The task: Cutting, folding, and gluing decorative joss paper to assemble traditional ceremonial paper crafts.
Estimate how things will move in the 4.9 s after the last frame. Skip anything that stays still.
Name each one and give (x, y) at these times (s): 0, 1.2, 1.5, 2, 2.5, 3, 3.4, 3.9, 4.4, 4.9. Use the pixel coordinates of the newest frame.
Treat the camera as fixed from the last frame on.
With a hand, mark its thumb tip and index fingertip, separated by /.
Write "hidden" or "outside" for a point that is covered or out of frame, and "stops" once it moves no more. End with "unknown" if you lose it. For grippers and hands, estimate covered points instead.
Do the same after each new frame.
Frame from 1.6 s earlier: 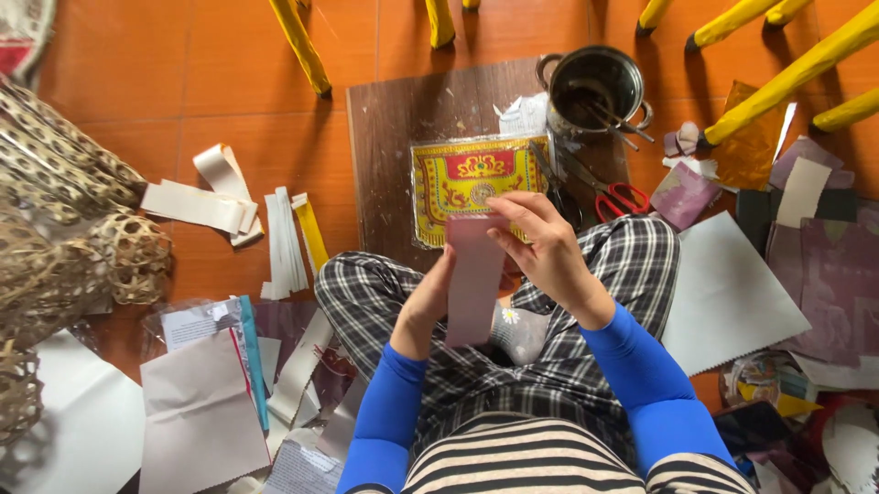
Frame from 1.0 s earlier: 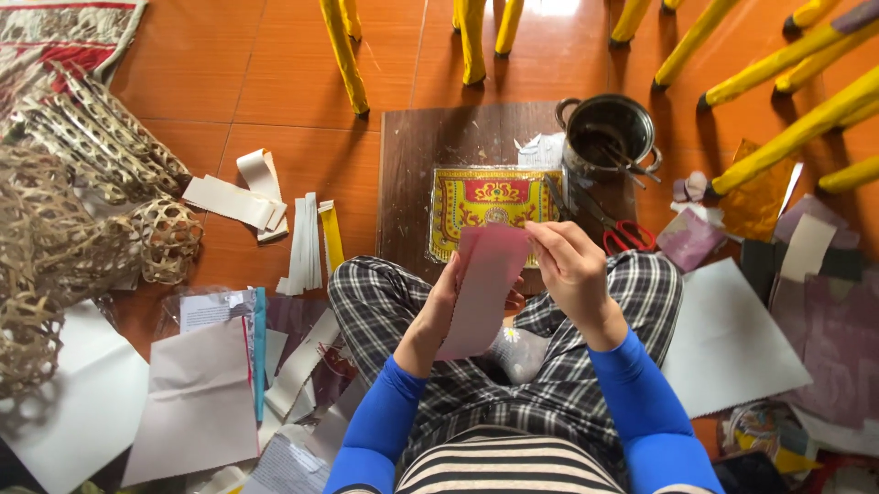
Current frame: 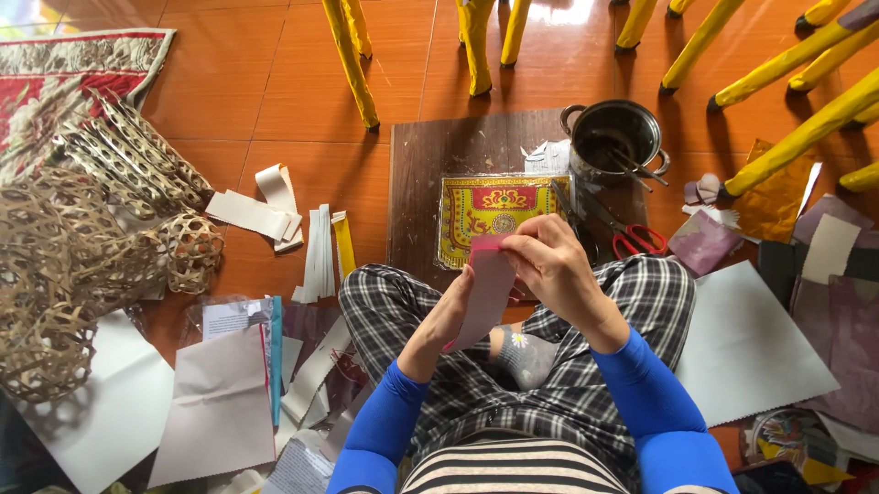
pink paper strip with pale backing: (485, 290) (484, 304) (482, 289) (484, 302) (489, 307) (525, 285) (529, 285) (521, 285) (518, 311) (502, 338)
left hand: (464, 266)/(515, 272) (460, 257)/(516, 266) (462, 252)/(511, 254) (474, 272)/(517, 259) (503, 284)/(526, 291) (440, 284)/(482, 270) (455, 295)/(473, 273) (462, 298)/(471, 281) (447, 323)/(459, 314) (459, 357)/(498, 320)
right hand: (505, 252)/(504, 240) (514, 265)/(499, 245) (516, 293)/(505, 277) (506, 256)/(498, 246) (517, 255)/(501, 238) (592, 240)/(583, 245) (607, 253)/(602, 265) (600, 254)/(589, 268) (597, 294)/(583, 285) (581, 308)/(566, 312)

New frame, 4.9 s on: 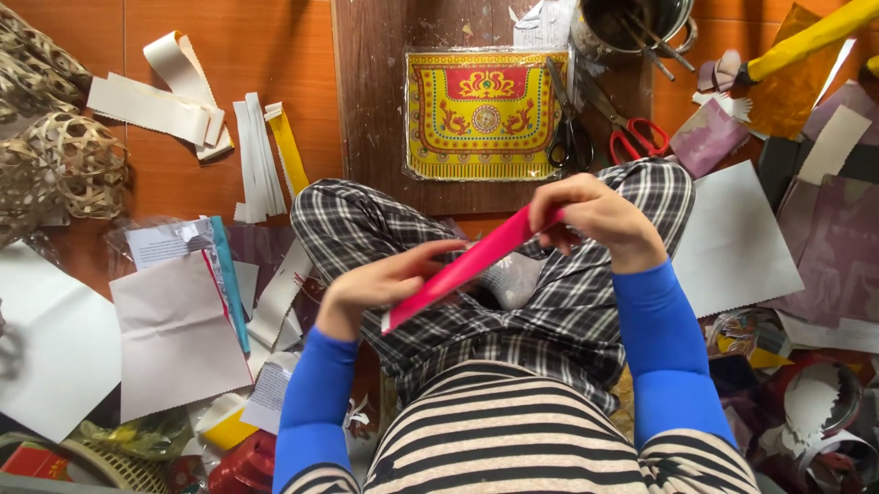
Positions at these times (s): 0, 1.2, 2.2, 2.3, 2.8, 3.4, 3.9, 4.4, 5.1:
pink paper strip with pale backing: (470, 266) (467, 241) (495, 179) (493, 160) (417, 111) (327, 143) (292, 160) (205, 168) (292, 169)
black-handled scissors: (566, 126) (566, 126) (566, 126) (566, 126) (566, 126) (467, 184) (271, 189) (203, 208) (357, 170)
left hand: (423, 298)/(464, 246) (460, 227)/(477, 240) (471, 219)/(484, 234) (471, 205)/(486, 219) (471, 195)/(478, 192) (394, 134)/(392, 132) (346, 134)/(348, 132) (257, 126)/(253, 124) (353, 161)/(354, 156)
right hand: (556, 223)/(540, 229) (467, 215)/(463, 215) (488, 155)/(482, 163) (473, 176)/(469, 183) (506, 152)/(491, 151) (472, 198)/(482, 160) (371, 218)/(380, 171) (311, 204)/(310, 156) (397, 160)/(404, 108)

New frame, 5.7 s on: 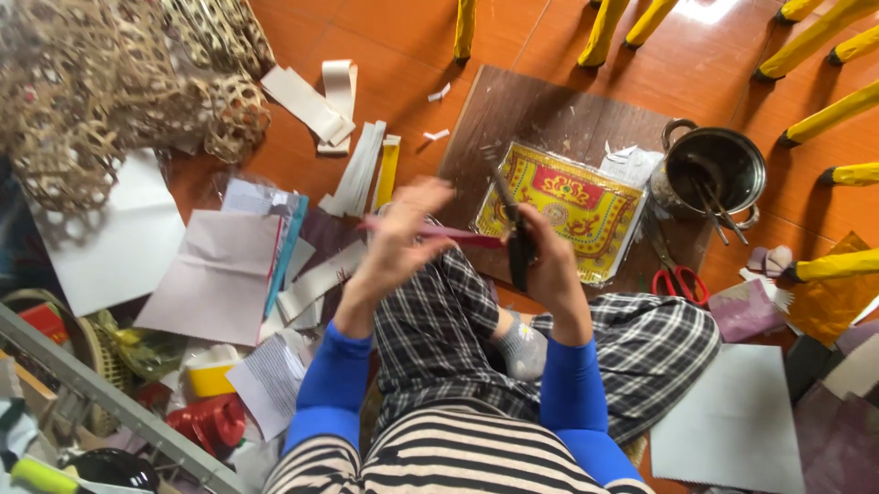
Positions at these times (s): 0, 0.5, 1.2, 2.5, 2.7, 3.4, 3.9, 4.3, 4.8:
pink paper strip with pale backing: (437, 233) (441, 205) (429, 243) (431, 200) (430, 199) (433, 184) (431, 193) (433, 190) (437, 184)
black-handled scissors: (512, 224) (461, 268) (448, 263) (449, 269) (447, 262) (446, 259) (446, 263) (447, 268) (453, 265)
left hand: (449, 240)/(447, 190) (437, 188)/(437, 201) (425, 193)/(431, 205) (419, 188)/(429, 205) (419, 185)/(429, 204) (417, 188)/(429, 208) (420, 189)/(428, 209) (419, 193)/(427, 212) (422, 194)/(436, 211)
right hand: (510, 244)/(522, 204) (450, 308)/(460, 233) (436, 300)/(449, 239) (437, 299)/(450, 236) (431, 297)/(447, 241) (430, 294)/(446, 244) (429, 297)/(449, 245) (432, 303)/(450, 241) (438, 297)/(455, 245)

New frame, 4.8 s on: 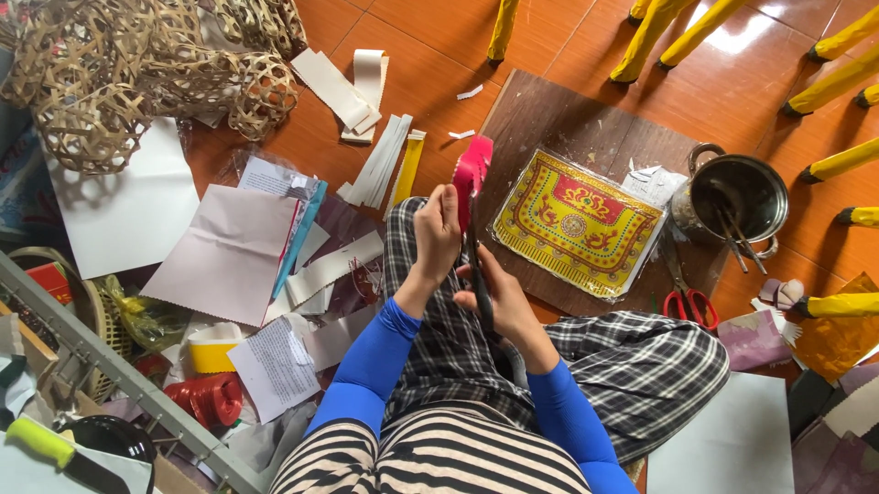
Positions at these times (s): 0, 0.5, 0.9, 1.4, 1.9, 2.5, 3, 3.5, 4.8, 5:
pink paper strip with pale backing: (468, 181) (471, 181) (462, 192) (454, 106) (444, 183) (461, 186) stops
black-handled scissors: (475, 263) (478, 260) (473, 260) (508, 296) (727, 374) (790, 327) (790, 356) stops
stack of yellow and red printed joss paper: (578, 224) (578, 224) (578, 224) (578, 224) (578, 224) (578, 224) (578, 224) (578, 224) (635, 231) (638, 231)
metal glue pot with brushes: (735, 199) (735, 199) (735, 199) (735, 199) (735, 199) (735, 199) (856, 236) (848, 239) (799, 249) (799, 249)
left hand: (451, 190)/(461, 208) (452, 187)/(462, 209) (443, 185)/(461, 206) (453, 130)/(455, 110) (427, 197)/(420, 185) (506, 238)/(500, 229) (502, 246)/(493, 238) (502, 245)/(495, 240) (527, 261)/(526, 248) (524, 258)/(522, 248)
right hand: (454, 295)/(475, 244) (458, 293)/(479, 246) (454, 296)/(476, 252) (493, 321)/(509, 273) (693, 398)/(739, 381) (763, 336)/(786, 327) (779, 297)/(769, 295) (785, 316)/(770, 303) (673, 296)/(685, 290) (669, 291)/(676, 286)

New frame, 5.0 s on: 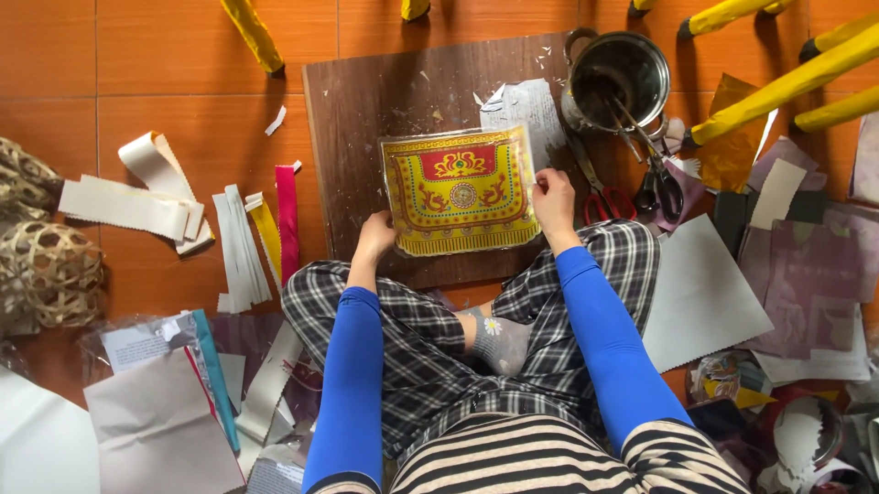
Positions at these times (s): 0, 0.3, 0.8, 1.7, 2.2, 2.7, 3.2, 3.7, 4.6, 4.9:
stack of yellow and red printed joss paper: (460, 191) (461, 188) (456, 186) (422, 202) (421, 206) (418, 198) stops
left hand: (401, 227)/(395, 217) (394, 224)/(392, 216) (391, 221)/(389, 214) (403, 224)/(389, 222) (438, 212)/(445, 213) (444, 207)/(448, 210) (444, 208)/(447, 215) stops
right hand: (534, 183)/(537, 175) (532, 177)/(534, 164) (508, 187)/(513, 164) (464, 229)/(468, 201) (442, 359)/(414, 315) (450, 260)/(452, 258) (466, 243)/(464, 234) (467, 243)/(469, 233) (460, 244)/(463, 240) (460, 242)/(467, 236)

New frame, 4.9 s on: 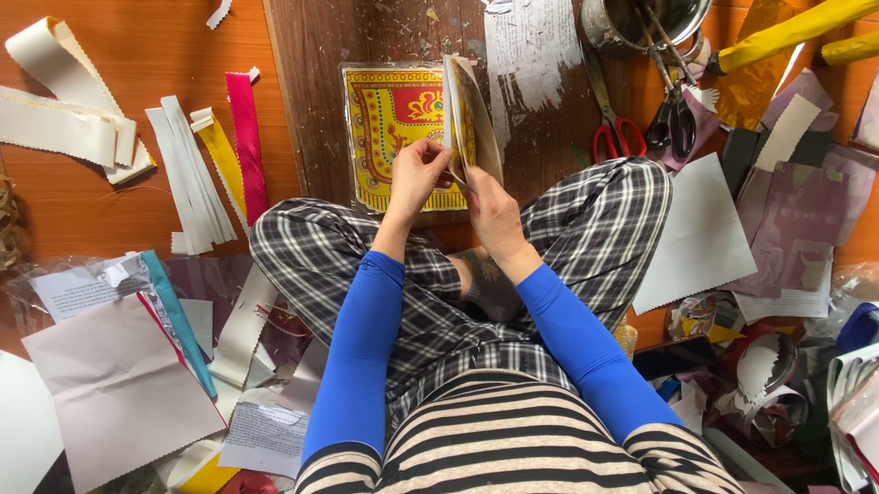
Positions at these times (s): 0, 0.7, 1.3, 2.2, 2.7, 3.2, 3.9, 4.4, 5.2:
right hand: (465, 189)/(474, 183) (467, 193)/(464, 164) (475, 193)/(477, 187) (476, 183)/(484, 168) (475, 184)/(484, 174) (475, 186)/(482, 177) (475, 188)/(486, 190) (461, 196)/(470, 189) (471, 188)/(473, 180)

